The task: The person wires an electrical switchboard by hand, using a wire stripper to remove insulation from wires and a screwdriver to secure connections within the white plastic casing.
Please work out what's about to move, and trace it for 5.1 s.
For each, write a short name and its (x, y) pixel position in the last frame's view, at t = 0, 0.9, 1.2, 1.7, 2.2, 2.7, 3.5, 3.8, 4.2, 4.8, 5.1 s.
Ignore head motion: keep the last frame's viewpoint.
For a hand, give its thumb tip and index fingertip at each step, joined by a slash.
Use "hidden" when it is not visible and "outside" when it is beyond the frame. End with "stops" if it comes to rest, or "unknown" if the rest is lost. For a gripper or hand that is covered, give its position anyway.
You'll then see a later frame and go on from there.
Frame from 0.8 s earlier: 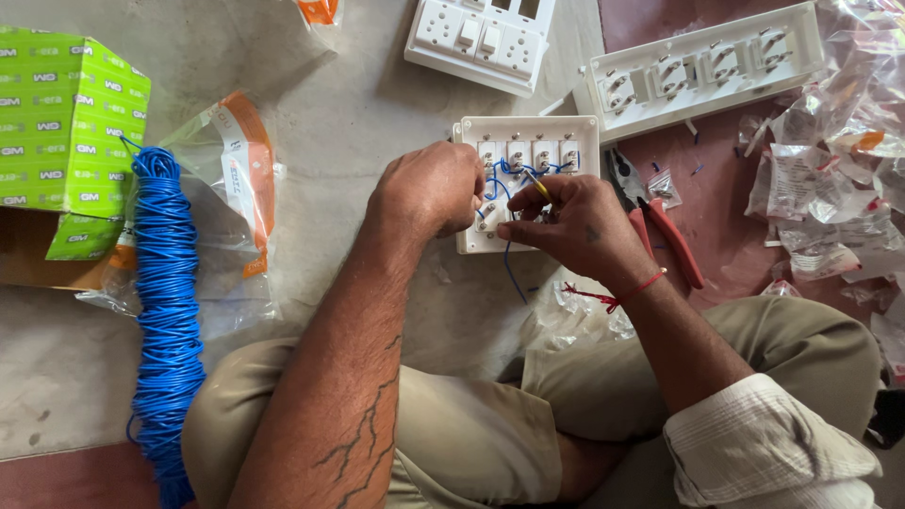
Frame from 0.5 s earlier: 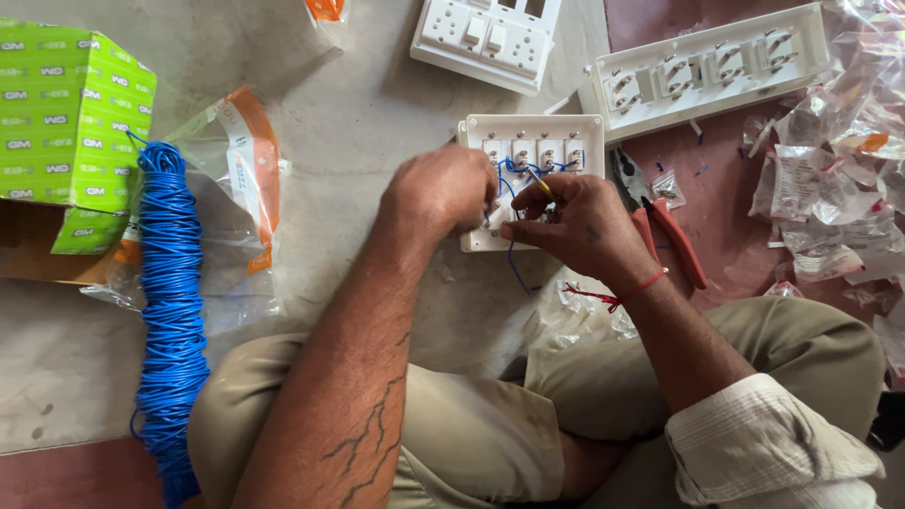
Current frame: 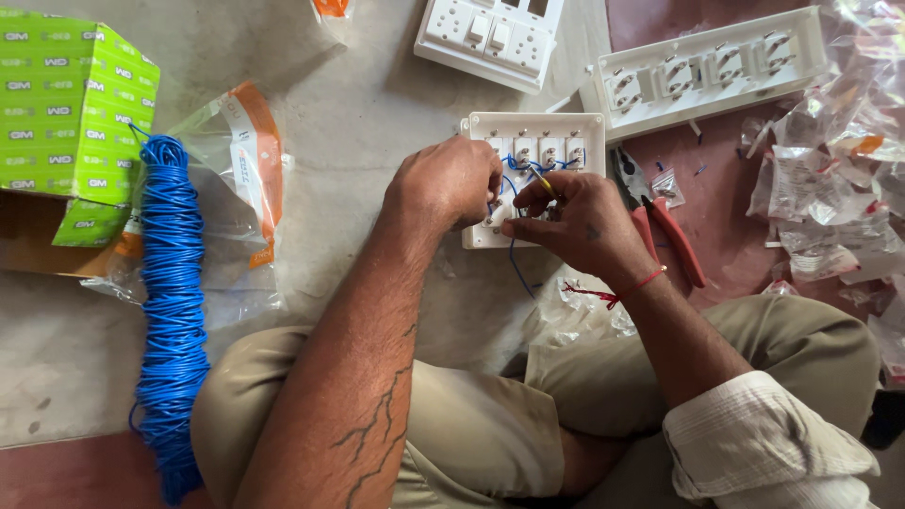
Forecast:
yellow screwdriver: (544, 184) (541, 236) (539, 229) (523, 230) (521, 227) (521, 221) (521, 226) (521, 226) (523, 223) (536, 228) (530, 217)
short blue wire piece: (491, 208) (391, 234) (395, 233) (398, 231) (404, 229) (405, 230) (407, 229) (409, 228) (406, 231) (407, 231) (397, 237)
left hand: (469, 204)/(487, 191) (484, 198)/(494, 182) (487, 197)/(498, 174) (495, 196)/(503, 172) (505, 190)/(512, 170) (503, 163)/(511, 159) (504, 183)/(510, 163) (505, 184)/(510, 164) (509, 169)/(513, 155) (503, 162)/(513, 150) (501, 181)/(503, 157)
right hand: (507, 231)/(526, 211) (525, 256)/(531, 232) (530, 244)/(521, 233) (523, 234)/(517, 234) (516, 220)/(529, 218) (525, 242)/(516, 223) (528, 237)/(517, 226) (526, 239)/(517, 227) (527, 239)/(528, 201) (548, 249)/(543, 228) (520, 242)/(517, 219)

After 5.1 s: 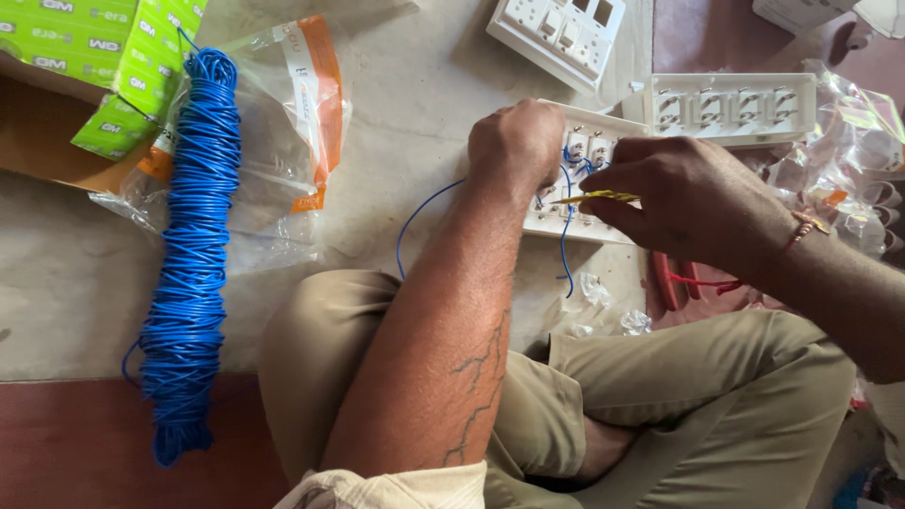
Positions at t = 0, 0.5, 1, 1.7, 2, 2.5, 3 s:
yellow screwdriver: (600, 195) (593, 198) (591, 194) (581, 200) (577, 203) stops
left hand: (539, 172)/(543, 151) (531, 136)/(533, 133) (534, 137)/(534, 131) (533, 150)/(534, 146) (534, 150)/(535, 144) (537, 148)/(538, 142) (535, 164)/(537, 150)
right hand: (587, 216)/(583, 197) (574, 217)/(578, 200) (574, 213)/(580, 198) (580, 205)/(580, 202) (587, 215)/(583, 186) (586, 207)/(585, 191) (591, 223)/(612, 210)

